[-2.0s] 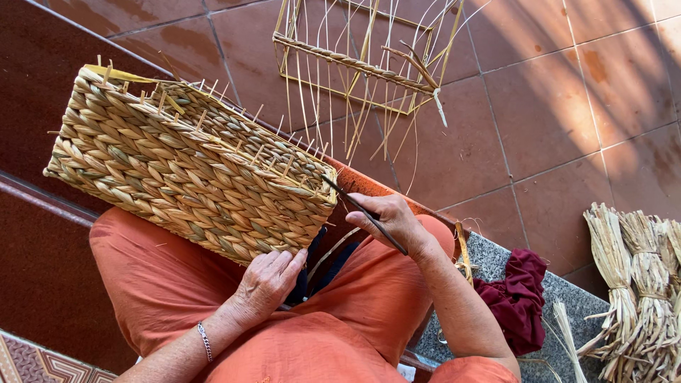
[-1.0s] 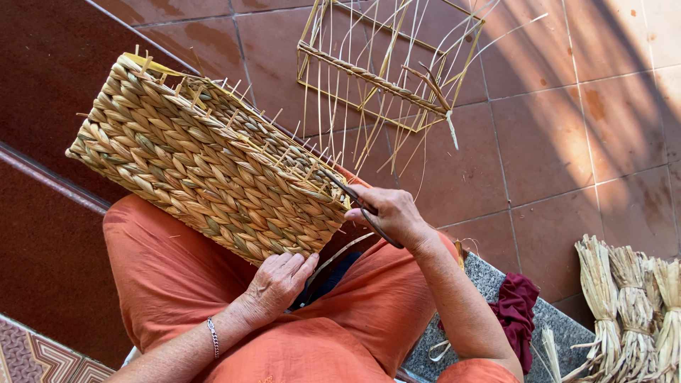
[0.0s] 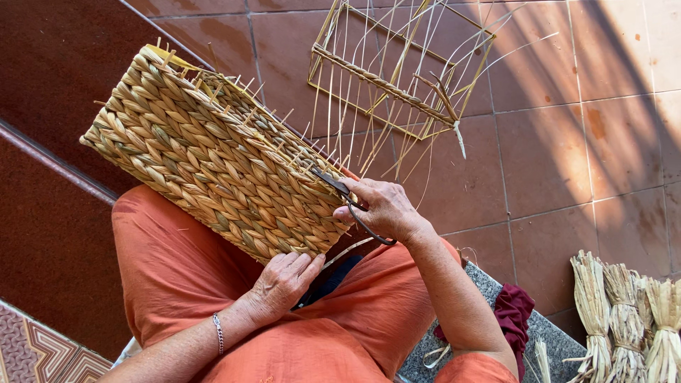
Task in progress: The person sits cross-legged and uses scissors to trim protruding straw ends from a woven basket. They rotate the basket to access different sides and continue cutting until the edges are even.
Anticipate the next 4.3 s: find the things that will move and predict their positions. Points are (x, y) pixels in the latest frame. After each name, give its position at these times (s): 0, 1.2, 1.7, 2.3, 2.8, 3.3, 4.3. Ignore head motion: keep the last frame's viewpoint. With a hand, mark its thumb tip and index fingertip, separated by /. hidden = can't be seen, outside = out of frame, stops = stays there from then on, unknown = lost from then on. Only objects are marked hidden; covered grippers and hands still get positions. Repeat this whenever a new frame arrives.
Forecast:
black metal scissors: (347, 194) (339, 185) (335, 180) (330, 170) (316, 169) (322, 157) (290, 148)
right hand: (335, 216)/(339, 181) (328, 203)/(333, 172) (319, 203)/(327, 163) (317, 192)/(325, 158) (297, 180)/(304, 160) (301, 167)/(313, 143) (267, 153)/(280, 144)

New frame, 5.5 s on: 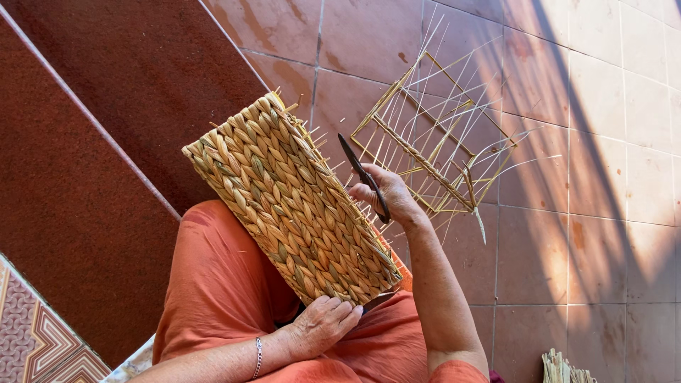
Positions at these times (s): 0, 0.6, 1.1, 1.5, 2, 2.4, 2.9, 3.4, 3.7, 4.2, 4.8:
woven straw basket: (291, 200) (308, 189) (313, 191) (319, 189) stops
black metal scissors: (365, 178) (415, 201) (430, 253) (397, 278) (381, 271) (334, 312) (360, 305) (411, 328) (379, 321) (373, 318) (386, 292)
left hand: (347, 325)/(363, 308) (369, 304)/(378, 296) (380, 283)/(385, 277) (329, 252)/(331, 248) (353, 293)/(354, 281) (298, 312)/(308, 315) (330, 327)/(342, 320) (378, 332)/(385, 339) (356, 338)/(345, 357) (333, 327)/(323, 344) (317, 228)/(317, 225)
right hand: (352, 187)/(353, 171) (403, 195)/(414, 185) (429, 260)/(423, 232) (415, 312)/(379, 257) (401, 283)/(365, 244) (333, 327)/(332, 324) (394, 333)/(377, 342) (443, 354)/(425, 369) (411, 331)/(404, 358) (397, 315)/(376, 324) (389, 298)/(370, 266)

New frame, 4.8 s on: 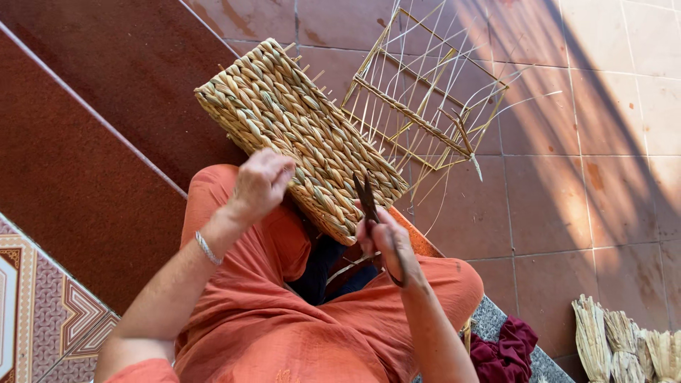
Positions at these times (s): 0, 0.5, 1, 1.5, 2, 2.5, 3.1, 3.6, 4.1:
woven straw basket: (301, 140) (300, 133) (297, 131) (296, 138) (296, 138) (305, 135) (315, 137) (325, 148) (324, 149)
black metal scissors: (372, 216) (348, 179) (337, 173) (354, 176) (399, 213) (397, 213) (412, 210) (404, 158) (400, 156)
left hand: (298, 165)/(297, 163) (308, 136)/(313, 135) (318, 138)/(316, 136) (255, 106)/(257, 111) (181, 74)/(177, 83) (236, 78)/(221, 63) (258, 102)/(224, 55) (266, 125)/(234, 79) (268, 127)/(234, 78)
right hand: (372, 216)/(357, 198) (339, 197)/(350, 165) (327, 190)/(338, 156) (338, 188)/(356, 163) (387, 204)/(406, 200) (387, 200)/(404, 191) (405, 204)/(405, 189) (393, 151)/(392, 140) (389, 154)/(388, 144)

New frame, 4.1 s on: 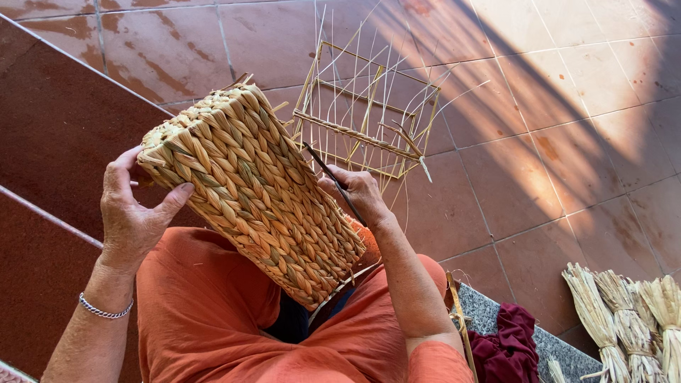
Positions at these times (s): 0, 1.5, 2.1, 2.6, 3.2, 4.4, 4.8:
woven straw basket: (255, 195) (261, 197) (265, 202) (264, 203) (263, 200) (254, 175) (247, 176)
black metal scissors: (335, 182) (345, 182) (334, 160) (334, 157) (325, 161) (354, 292) (262, 318)
left hand: (191, 189)/(146, 152) (199, 195)/(151, 153) (209, 209)/(160, 165) (211, 212)/(162, 167) (190, 183)/(154, 145) (213, 267)/(208, 257) (205, 272)/(196, 267)
right hand: (321, 183)/(323, 173) (333, 181)/(334, 164) (317, 160)/(321, 145) (319, 158)/(328, 155) (302, 172)/(317, 153) (377, 299)/(334, 267) (277, 296)/(245, 327)

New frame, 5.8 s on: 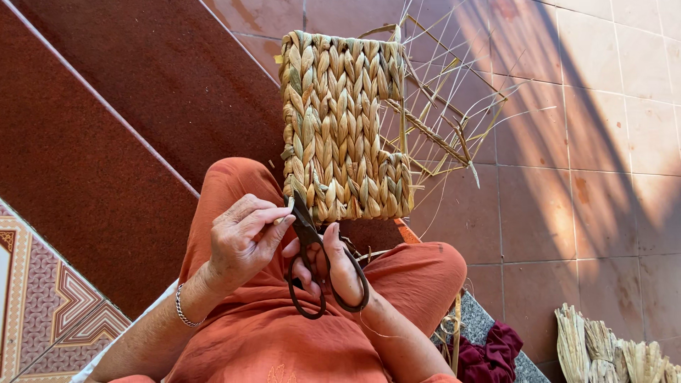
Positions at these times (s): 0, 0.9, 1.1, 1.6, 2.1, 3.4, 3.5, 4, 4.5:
black metal scissors: (314, 248) (359, 267) (354, 267) (352, 247) (425, 254) (373, 229) (368, 229) (367, 208) (369, 199)
left hand: (292, 218)/(286, 211) (338, 217)/(341, 203) (337, 204)/(337, 198) (336, 207)/(334, 202) (249, 171)/(261, 151) (314, 188)/(317, 175) (307, 190)/(308, 176) (309, 200)/(317, 181) (310, 202)/(295, 169)
right hand: (342, 222)/(291, 252) (388, 260)/(334, 270) (383, 252)/(330, 268) (377, 224)/(330, 250) (443, 253)/(402, 239) (358, 245)/(376, 203) (360, 248)/(373, 208) (374, 226)/(357, 202) (379, 214)/(359, 191)

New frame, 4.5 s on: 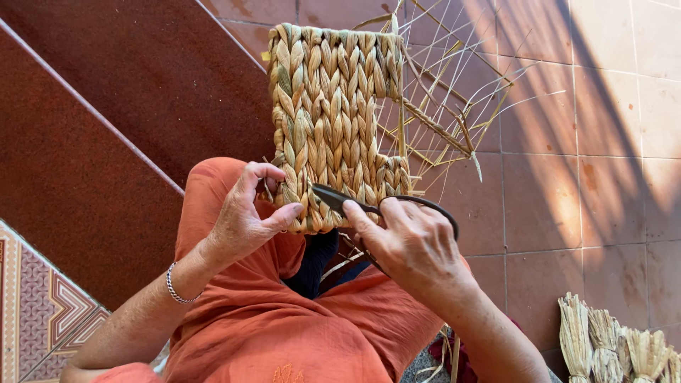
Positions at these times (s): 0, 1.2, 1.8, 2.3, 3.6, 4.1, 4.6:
woven straw basket: (335, 128) (339, 131) (336, 125) (335, 126) (339, 167) (335, 179) (330, 175)
black metal scissors: (360, 209) (394, 206) (398, 217) (391, 211) (427, 199) (407, 215) (400, 213)
left hand: (299, 209)/(282, 176) (305, 209)/(285, 154) (342, 172)/(350, 162) (348, 165)/(345, 158) (311, 71)/(298, 55) (353, 176)/(381, 163) (351, 175)/(382, 153)
right hand: (371, 224)/(349, 200) (393, 230)/(390, 197) (382, 243)/(399, 197) (382, 237)/(390, 193) (414, 199)/(421, 175) (393, 223)/(401, 194) (388, 220)/(395, 192)

